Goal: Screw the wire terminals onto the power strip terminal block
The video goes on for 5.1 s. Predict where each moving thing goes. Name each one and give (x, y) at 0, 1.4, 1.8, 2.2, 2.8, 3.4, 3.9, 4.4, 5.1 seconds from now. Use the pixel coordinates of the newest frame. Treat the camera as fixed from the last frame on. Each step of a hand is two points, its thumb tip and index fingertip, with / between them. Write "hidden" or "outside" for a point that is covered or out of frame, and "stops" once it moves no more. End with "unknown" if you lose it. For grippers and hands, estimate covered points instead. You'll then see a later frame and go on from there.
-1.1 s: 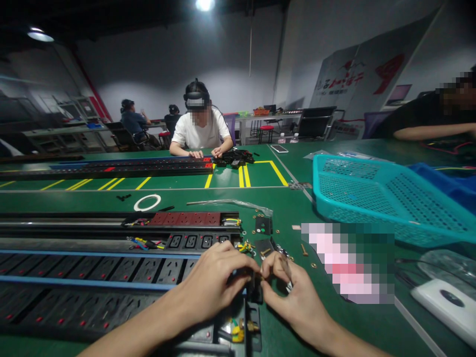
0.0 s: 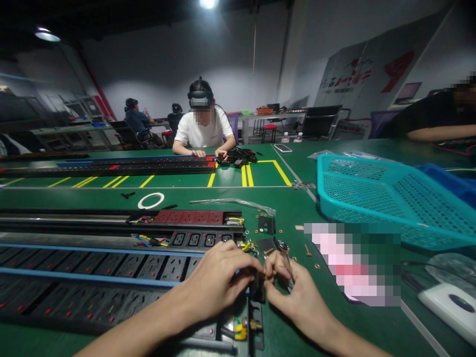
right hand: (270, 280)/(288, 281) (269, 280)/(271, 282) (266, 279)/(269, 280) (263, 266)/(271, 279) (260, 274)/(265, 274) (260, 270)/(270, 281) (261, 267)/(270, 277) (259, 280)/(266, 281) (261, 262)/(271, 277)

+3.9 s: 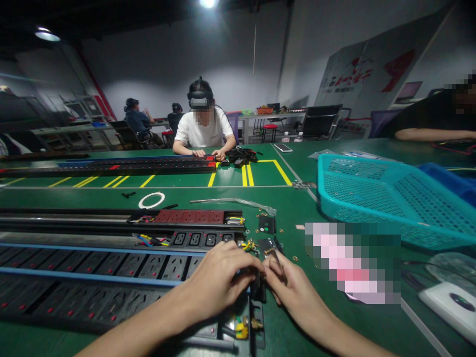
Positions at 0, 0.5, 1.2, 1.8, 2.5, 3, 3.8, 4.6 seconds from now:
right hand: (261, 266)/(270, 277) (259, 279)/(266, 281) (261, 262)/(272, 277) (256, 278)/(264, 278) (261, 261)/(265, 271) (265, 286)/(265, 278) (259, 286)/(264, 277) (260, 285)/(266, 277)

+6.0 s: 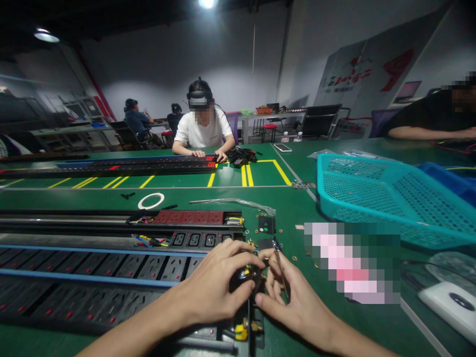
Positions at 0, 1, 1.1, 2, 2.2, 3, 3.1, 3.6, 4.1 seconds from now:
silver wrench: (281, 269) (280, 268) (282, 269) (281, 268) (283, 265) (277, 264) (282, 258) (289, 265) (294, 260)
black end plate: (257, 284) (257, 280) (258, 280) (257, 275) stops
left hand: (249, 283)/(265, 269) (259, 295)/(262, 276) (257, 293)/(261, 275) (255, 290)/(262, 253) stops
right hand: (252, 293)/(256, 266) (254, 288)/(258, 264) (257, 284)/(260, 264) (259, 281)/(262, 277) (266, 267)/(263, 275) (271, 264)/(263, 282) (274, 260)/(263, 274) (284, 251)/(272, 269) (290, 245)/(278, 261)

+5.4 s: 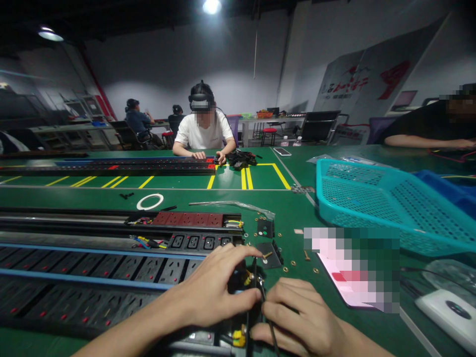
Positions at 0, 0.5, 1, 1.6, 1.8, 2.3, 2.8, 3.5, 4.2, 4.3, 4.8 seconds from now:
silver wrench: (269, 317) (270, 318) (273, 257) (287, 297) (281, 321) (282, 262) (288, 258) (278, 265) stops
left hand: (254, 296)/(263, 258) (254, 297)/(262, 258) (255, 297)/(264, 260) (255, 296)/(250, 286) (257, 296)/(251, 287) (257, 297)/(249, 289) (256, 297)/(239, 293) (242, 279)/(246, 273) (242, 277)/(245, 279) (241, 276)/(244, 280) (244, 278)/(255, 274)
right hand: (257, 330)/(267, 325) (262, 305)/(261, 302) (264, 253)/(263, 262) (274, 294)/(267, 289) (270, 307)/(260, 299) (268, 265)/(267, 273) (280, 249)/(272, 265) (256, 279)/(263, 282) (257, 282)/(263, 284) (256, 281)/(264, 283) (255, 285)/(265, 284)

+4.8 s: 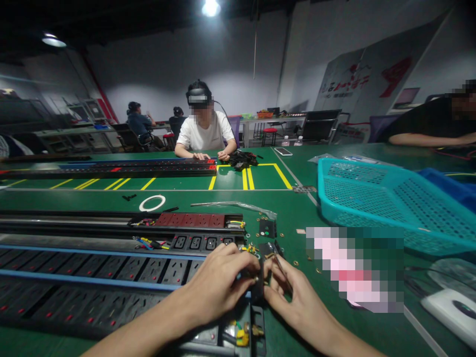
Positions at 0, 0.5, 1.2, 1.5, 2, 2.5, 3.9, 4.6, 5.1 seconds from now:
silver wrench: (282, 269) (284, 268) (284, 267) (284, 269) (284, 270) (296, 273) (310, 313) stops
brass screw: (270, 255) (270, 255) (270, 255) hidden hidden hidden hidden (262, 238) (258, 234)
left hand: (247, 278)/(257, 274) (233, 278)/(259, 275) (242, 273)/(257, 243) (250, 279)/(265, 247) (250, 280)/(266, 249) (239, 263)/(248, 228) (239, 259)/(246, 228) (248, 249)/(258, 231) (255, 236)/(258, 234)
right hand: (257, 285)/(268, 284) (261, 286)/(268, 281) (259, 285)/(268, 282) (258, 282)/(263, 279) (254, 283)/(256, 268) (288, 277)/(290, 280) (280, 253)/(272, 252) (268, 243)/(264, 245) (261, 235)/(257, 235)

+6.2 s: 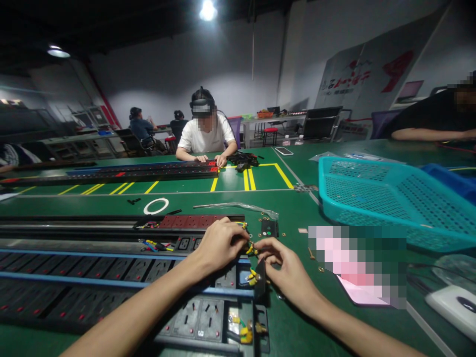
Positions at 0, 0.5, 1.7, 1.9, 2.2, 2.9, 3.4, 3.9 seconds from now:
right hand: (265, 264)/(255, 250) (261, 258)/(263, 251) (264, 258)/(262, 255) (266, 261)/(261, 264) (266, 263)/(250, 256) (262, 258)/(248, 247) (262, 258)/(249, 247) (264, 260)/(267, 262)

